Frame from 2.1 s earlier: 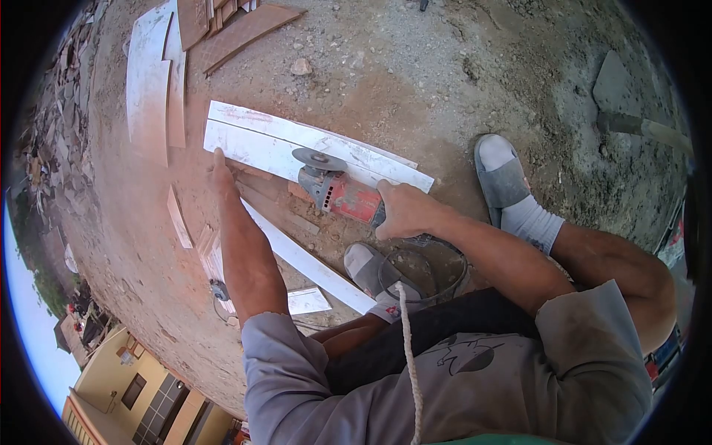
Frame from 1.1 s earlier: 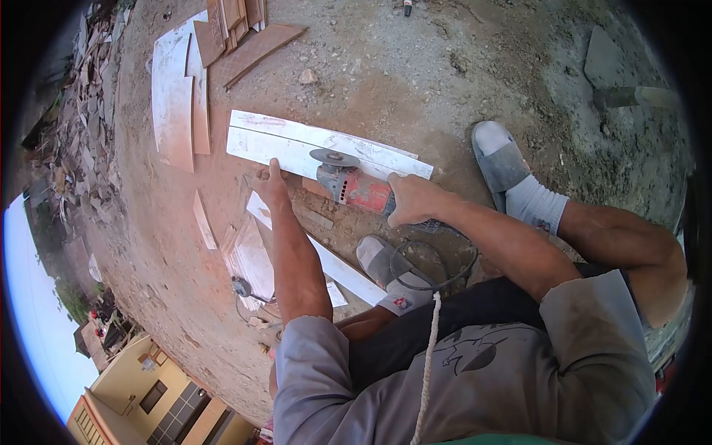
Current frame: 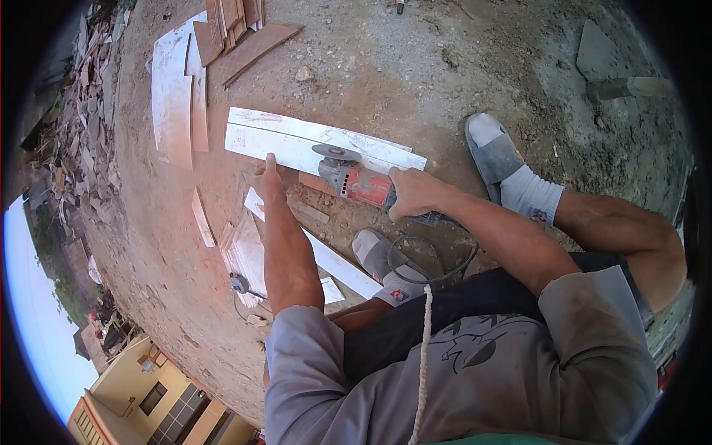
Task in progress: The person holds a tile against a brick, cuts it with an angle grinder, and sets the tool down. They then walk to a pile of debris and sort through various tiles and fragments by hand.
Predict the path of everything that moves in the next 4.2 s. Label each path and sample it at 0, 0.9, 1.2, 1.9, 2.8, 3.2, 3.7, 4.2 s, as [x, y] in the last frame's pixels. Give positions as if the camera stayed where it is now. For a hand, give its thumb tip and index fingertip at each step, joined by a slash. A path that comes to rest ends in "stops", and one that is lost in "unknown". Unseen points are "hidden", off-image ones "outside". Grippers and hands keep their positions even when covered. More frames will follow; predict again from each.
red angle grinder: [366, 186] [374, 189] [374, 188] [377, 190] [384, 191] [389, 195] stops
left hand: [270, 155]/[275, 165] [276, 161]/[280, 173] [282, 160]/[288, 167] stops
right hand: [397, 214]/[399, 183] [405, 219]/[407, 186] [405, 217]/[406, 186] [409, 219]/[411, 187] [415, 224]/[417, 190] [421, 226]/[422, 193] stops

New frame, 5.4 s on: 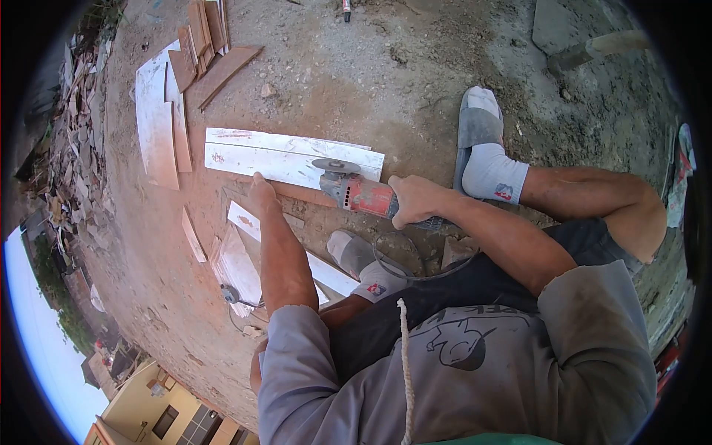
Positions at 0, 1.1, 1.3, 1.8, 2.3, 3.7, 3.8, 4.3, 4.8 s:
red angle grinder: [367, 196] [367, 194] [367, 194] [376, 197] hidden hidden [388, 201] stops

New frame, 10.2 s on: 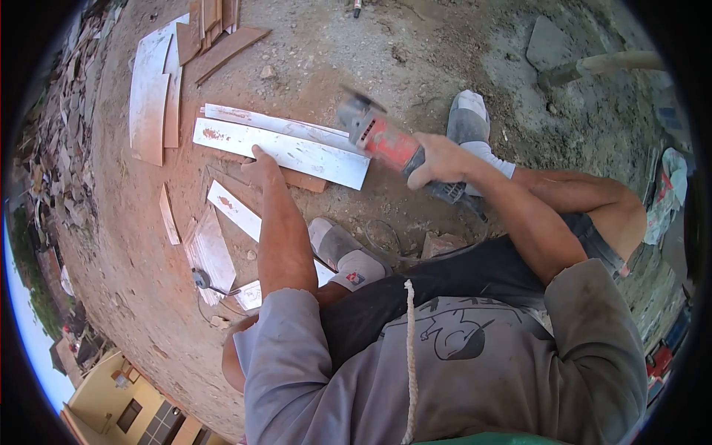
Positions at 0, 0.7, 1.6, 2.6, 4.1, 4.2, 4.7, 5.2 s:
red angle grinder: [389, 145] [364, 180] [365, 184] [374, 186] [377, 186] [377, 188] [380, 188] [380, 124]
left hand: [254, 147]/[252, 161] [298, 159]/[261, 160] [292, 164]/[267, 163] unknown
right hand: [417, 184]/[413, 152] [391, 215]/[393, 182] [392, 215]/[392, 184] [401, 218]/[399, 187] [405, 220]/[402, 189] [405, 220]/[403, 189] [406, 219]/[404, 189] [395, 168]/[394, 140]

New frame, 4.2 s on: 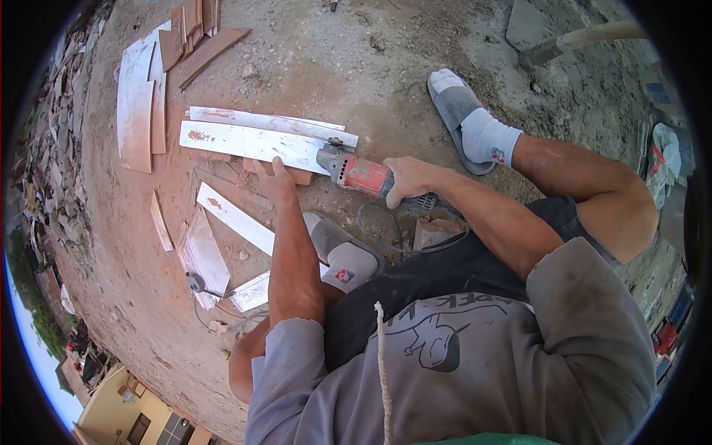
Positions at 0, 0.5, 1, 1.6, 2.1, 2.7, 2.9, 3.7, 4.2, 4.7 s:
red angle grinder: [363, 175] [365, 175] [359, 109] [337, 119] [331, 136] [328, 138] [329, 133] [325, 127] [335, 84] [348, 26]
long white tile plank: [267, 146] [263, 146] [256, 145] [243, 165] [242, 240] [255, 236] [253, 234] [245, 230] stops
left hand: [277, 158]/[254, 158] [277, 157]/[252, 159] [266, 132]/[230, 159] [249, 147]/[211, 166] [241, 226]/[207, 236] [271, 232]/[235, 235] [265, 223]/[231, 229] [311, 142]/[301, 132] [316, 142]/[308, 136] [277, 146]/[273, 145]
right hand: [393, 205]/[389, 175] [394, 204]/[390, 174] [377, 151]/[376, 124] [352, 155]/[349, 132] [346, 173]/[343, 150] [345, 181]/[340, 149] [346, 176]/[341, 142] [340, 171]/[339, 148] [346, 121]/[359, 92] [371, 45]/[378, 23]

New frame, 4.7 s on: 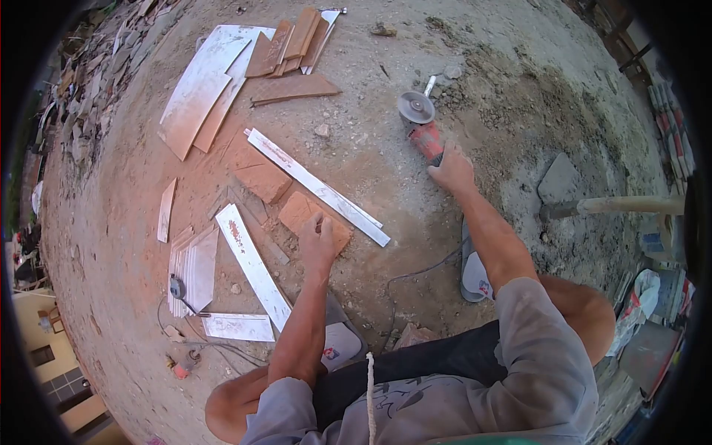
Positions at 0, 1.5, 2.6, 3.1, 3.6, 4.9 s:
long white tile plank: [255, 267] [255, 267] [255, 267] [254, 265] [267, 276] [267, 276]
narrow white tile strips: [318, 186] [310, 198] [318, 204] [311, 192] [288, 153] hidden
left hand: [326, 219]/[321, 214] [284, 211]/[283, 205] [255, 310]/[262, 307] [246, 285]/[251, 283] [205, 375]/[216, 378] outside
right hand: [437, 166]/[450, 149] [361, 242]/[361, 230] [355, 252]/[361, 248] [348, 258]/[354, 261] [351, 226]/[361, 232] unknown

